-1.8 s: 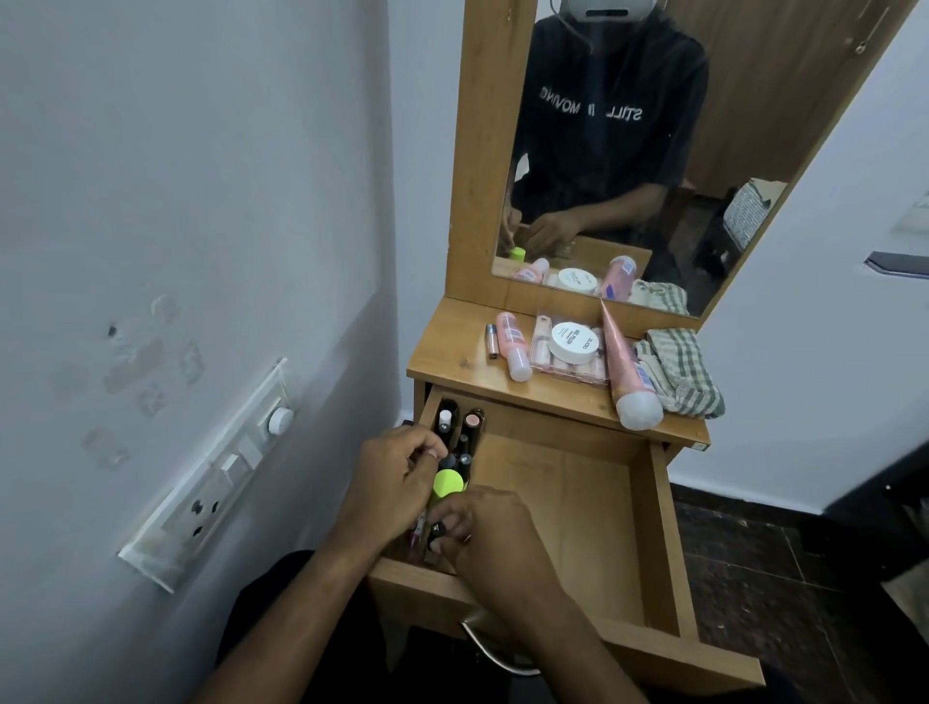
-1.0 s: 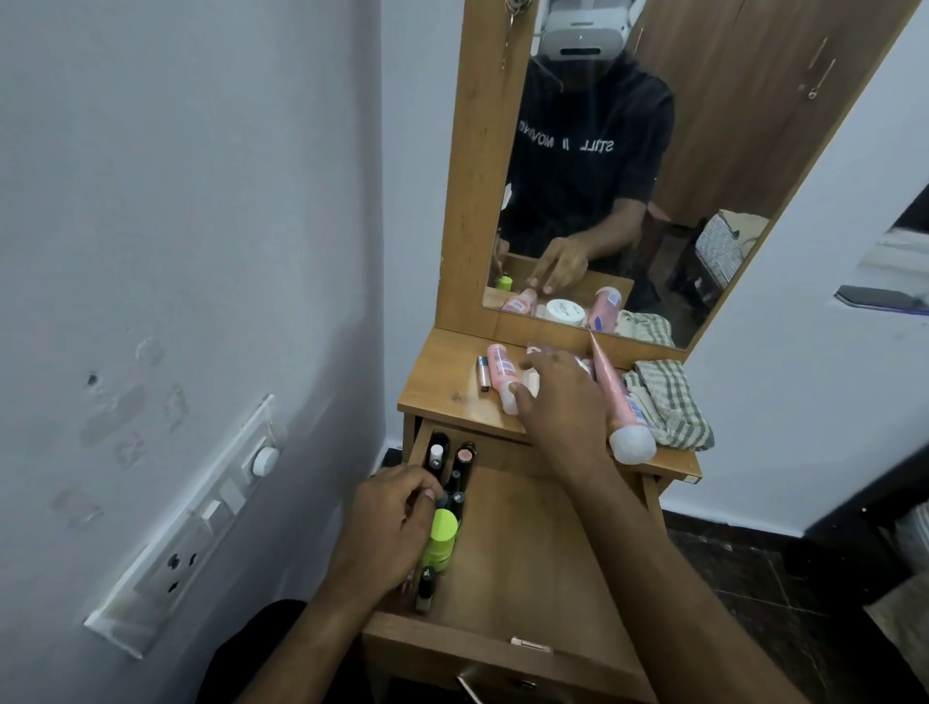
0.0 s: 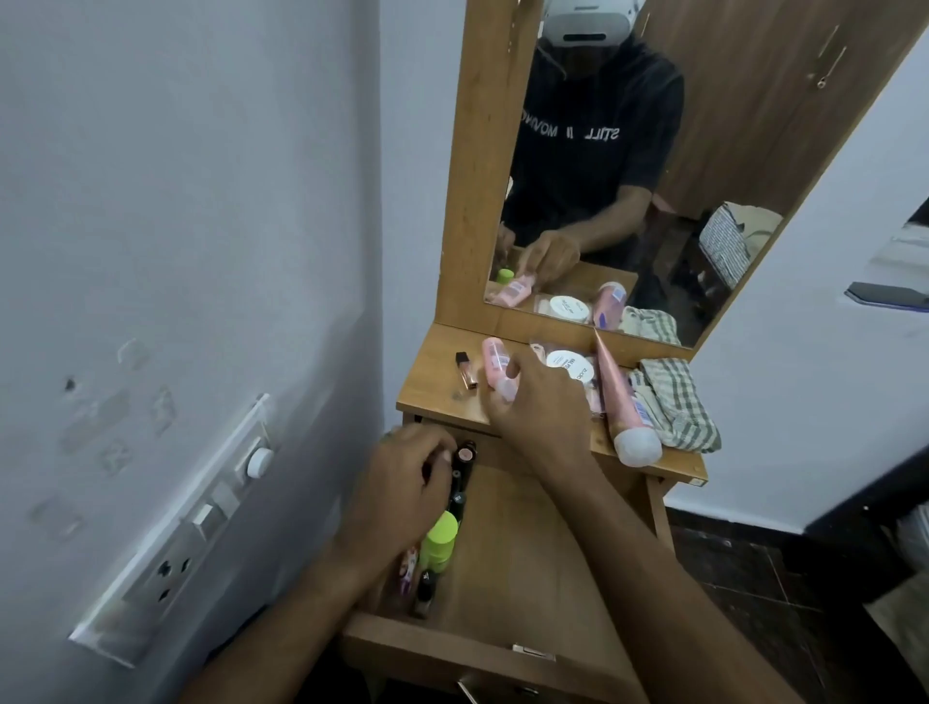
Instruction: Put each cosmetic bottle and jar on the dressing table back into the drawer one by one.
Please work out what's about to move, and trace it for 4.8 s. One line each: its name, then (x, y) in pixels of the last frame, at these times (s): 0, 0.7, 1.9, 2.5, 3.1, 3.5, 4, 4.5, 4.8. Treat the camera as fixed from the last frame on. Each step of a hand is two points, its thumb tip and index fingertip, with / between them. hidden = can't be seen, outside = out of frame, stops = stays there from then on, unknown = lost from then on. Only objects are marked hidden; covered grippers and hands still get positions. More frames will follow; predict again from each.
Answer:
small pink bottle: (499, 369) (539, 582) (632, 516) (631, 533) (629, 529) (641, 534) (643, 543) stops
small lip gloss with black cap: (466, 370) hidden (601, 517) hidden hidden (629, 643) stops
large pink tube with white cap: (624, 406) (624, 406) (624, 406) (624, 406) (624, 406) (624, 406) (624, 403) (626, 415) (588, 522)
left hand: (442, 453)/(451, 455) (476, 371)/(472, 365) (603, 518)/(596, 506) (624, 566)/(621, 562) (616, 576)/(627, 586) (604, 529)/(603, 541) (592, 410)/(594, 413) (652, 420)/(626, 431) (592, 554)/(584, 549)
right hand: (494, 387)/(512, 374) (570, 623)/(566, 578) (633, 519)/(631, 498) (643, 543)/(649, 538) (630, 539)/(640, 535) (652, 512)/(660, 520) (648, 442)/(671, 424) (636, 471)/(660, 434) (602, 583)/(618, 521)

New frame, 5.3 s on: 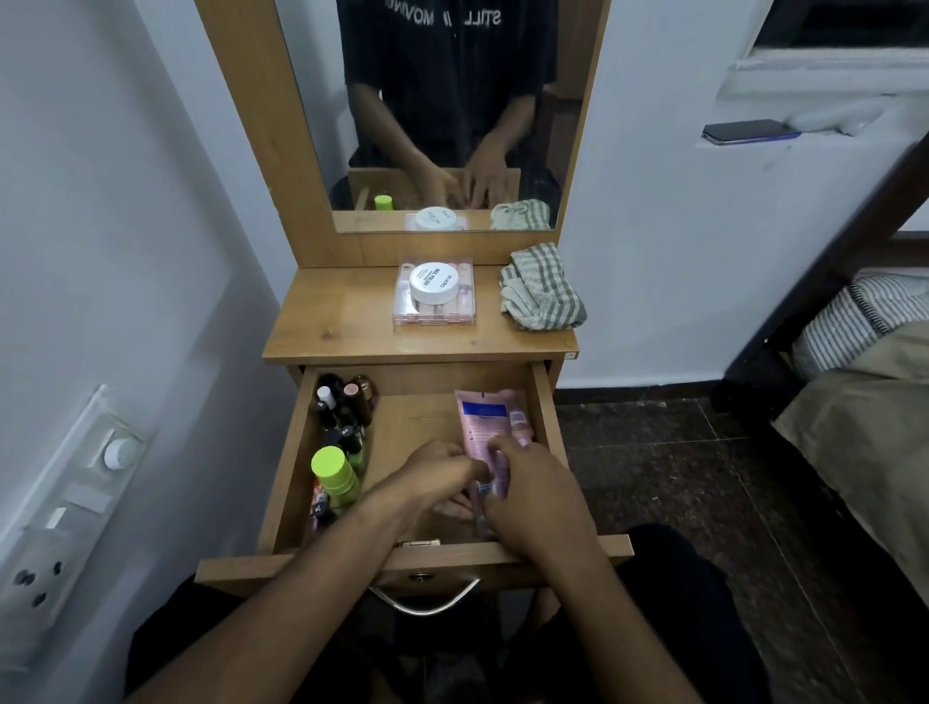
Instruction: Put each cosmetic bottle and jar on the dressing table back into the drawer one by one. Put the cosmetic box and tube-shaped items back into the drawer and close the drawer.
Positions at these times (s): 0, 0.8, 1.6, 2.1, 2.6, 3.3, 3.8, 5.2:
large pink tube with white cap: (486, 443) (477, 460) (470, 481) stops
round white jar: (433, 282) (433, 282) (432, 280) (443, 273) (456, 286) (462, 411) (473, 440) (415, 416)
clear cosmetic box: (434, 299) (434, 299) (434, 299) (427, 293) (420, 310) (422, 425) (420, 471) (429, 479)
left hand: (487, 475)/(486, 471) (475, 460)/(472, 445) (414, 354)/(413, 341) (424, 311)/(402, 276) (405, 288)/(398, 307) (402, 432)/(396, 383) (399, 476)/(400, 413) (432, 499)/(411, 434)
right hand: (482, 489)/(488, 437) (478, 456)/(482, 420) (416, 310)/(441, 257) (423, 297)/(444, 254) (428, 297)/(466, 257) (434, 440)/(458, 380) (445, 461)/(476, 406) (407, 439)/(419, 408)

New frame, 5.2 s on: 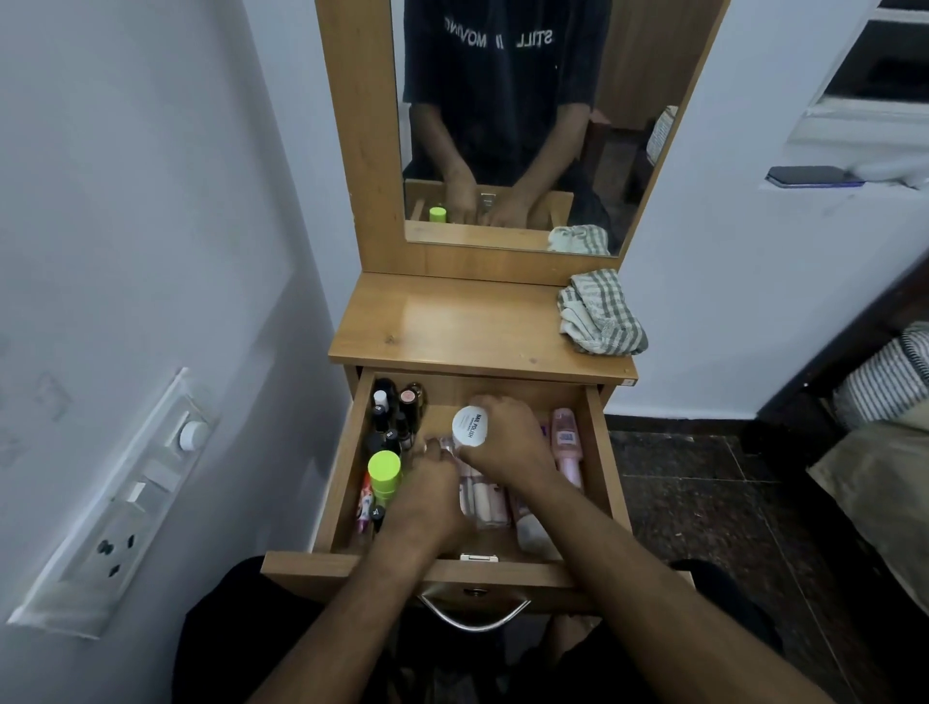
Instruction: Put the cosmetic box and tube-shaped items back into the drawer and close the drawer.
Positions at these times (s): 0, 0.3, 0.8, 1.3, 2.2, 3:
clear cosmetic box: (478, 491) (468, 471) (457, 460) (466, 455) (466, 455) hidden
wooden drawer with metal handle: (478, 485) (478, 485) (478, 485) (478, 485) (468, 473) (467, 410)
left hand: (481, 511)/(461, 444) (462, 483)/(462, 454) (453, 476)/(460, 459) (469, 631)/(469, 651) (440, 600)/(436, 590) (447, 434)/(455, 440)
right hand: (460, 449)/(472, 420) (470, 455)/(480, 425) (454, 459)/(470, 433) (526, 670)/(543, 683) (496, 593)/(501, 607) (500, 437)/(501, 446)

